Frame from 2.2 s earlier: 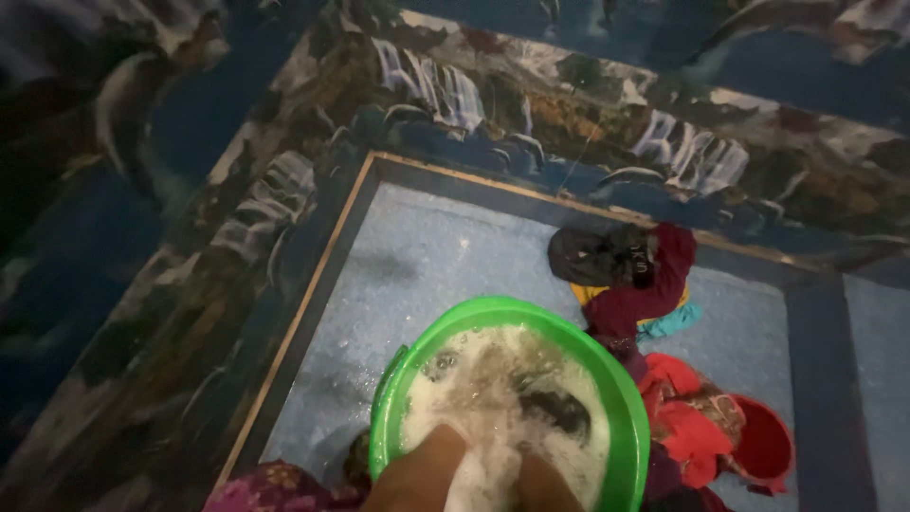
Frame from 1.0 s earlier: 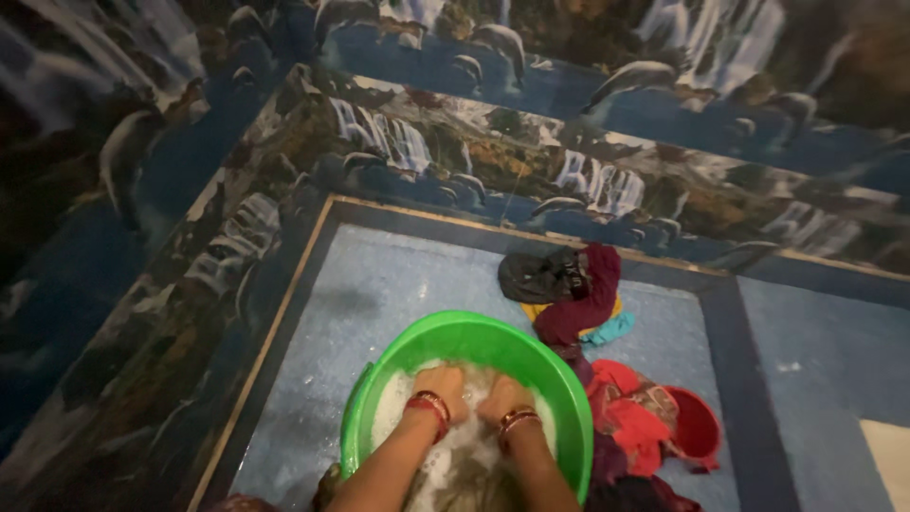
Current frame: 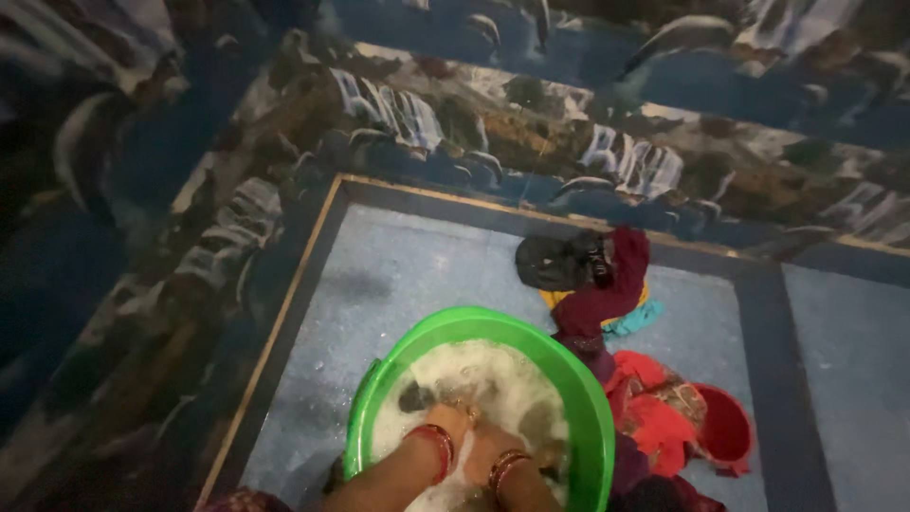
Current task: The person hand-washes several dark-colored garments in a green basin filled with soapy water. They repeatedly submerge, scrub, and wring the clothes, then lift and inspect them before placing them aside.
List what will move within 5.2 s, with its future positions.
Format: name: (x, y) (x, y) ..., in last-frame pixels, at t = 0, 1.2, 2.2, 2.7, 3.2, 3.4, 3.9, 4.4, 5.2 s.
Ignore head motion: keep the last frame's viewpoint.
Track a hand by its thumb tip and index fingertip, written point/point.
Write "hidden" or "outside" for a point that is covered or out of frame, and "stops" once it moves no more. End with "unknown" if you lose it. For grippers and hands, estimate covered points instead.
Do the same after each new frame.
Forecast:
wet olive and dark grey clothes: (476, 427) (479, 434) (472, 453) (479, 447) (466, 448) (459, 443) (460, 443) (473, 436) (473, 436)
black garment: (654, 498) (654, 498) (654, 498) (654, 498) (654, 498) outside outside outside (637, 410)
left hand: (443, 457)/(457, 426) (435, 505)/(442, 482) (456, 464)/(452, 451) (461, 423)/(467, 410) (532, 483)/(535, 470) (554, 487)/(558, 472) (566, 490)/(568, 473) outside/(743, 448) (662, 325)/(678, 276)
right hand: (478, 460)/(482, 449) (489, 482)/(493, 475) (485, 438)/(487, 438) (536, 434)/(538, 430) (681, 452)/(690, 440) outside/(655, 493) (794, 456)/(780, 479) outside (773, 505)/(761, 453)

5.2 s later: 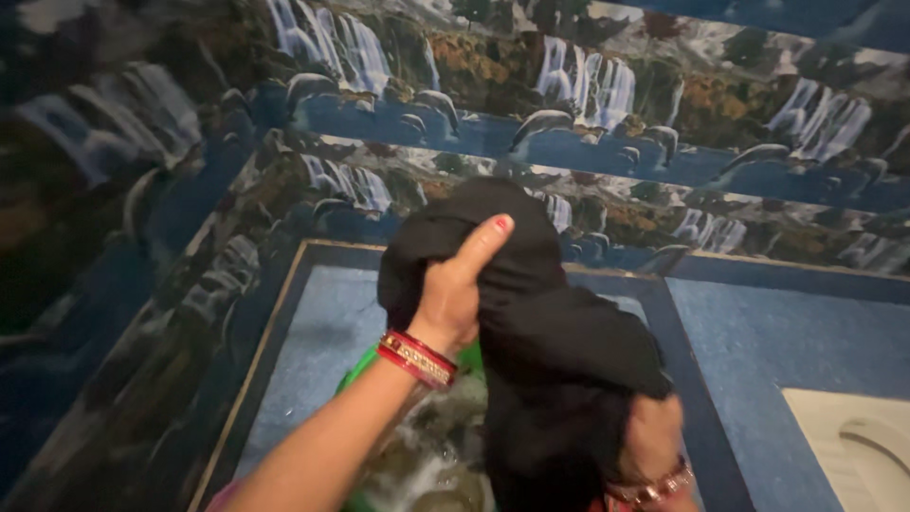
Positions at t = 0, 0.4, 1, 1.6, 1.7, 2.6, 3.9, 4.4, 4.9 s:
black garment: (533, 334) (559, 260) (537, 278) (575, 369) (640, 347) hidden hidden hidden hidden
left hand: (498, 229)/(511, 216) (564, 277)/(576, 274) (563, 268)/(568, 234) (486, 384)/(505, 351) (520, 355)/(519, 342) (650, 277)/(601, 280) unknown
right hand: (629, 390)/(620, 360) (578, 366)/(576, 357) (584, 415)/(586, 411) (672, 451)/(679, 439) (717, 456)/(725, 441) outside unknown

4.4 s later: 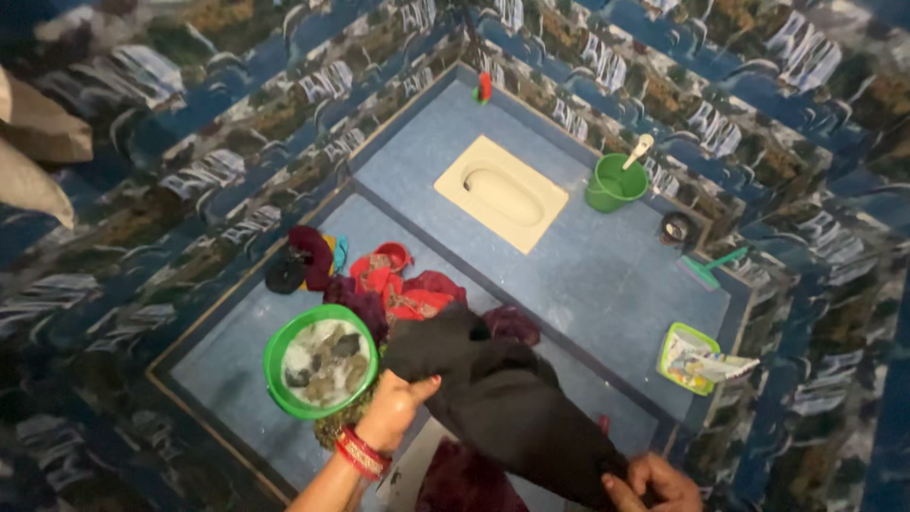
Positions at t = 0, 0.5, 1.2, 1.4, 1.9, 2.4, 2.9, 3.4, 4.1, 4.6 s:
black garment: (505, 405) (475, 459) outside outside outside outside outside outside hidden hidden
left hand: (435, 379)/(440, 350) (474, 452)/(492, 452) outside outside outside outside outside outside unknown
right hand: (608, 470)/(641, 484) (513, 494)/(527, 457) outside outside outside outside outside outside unknown

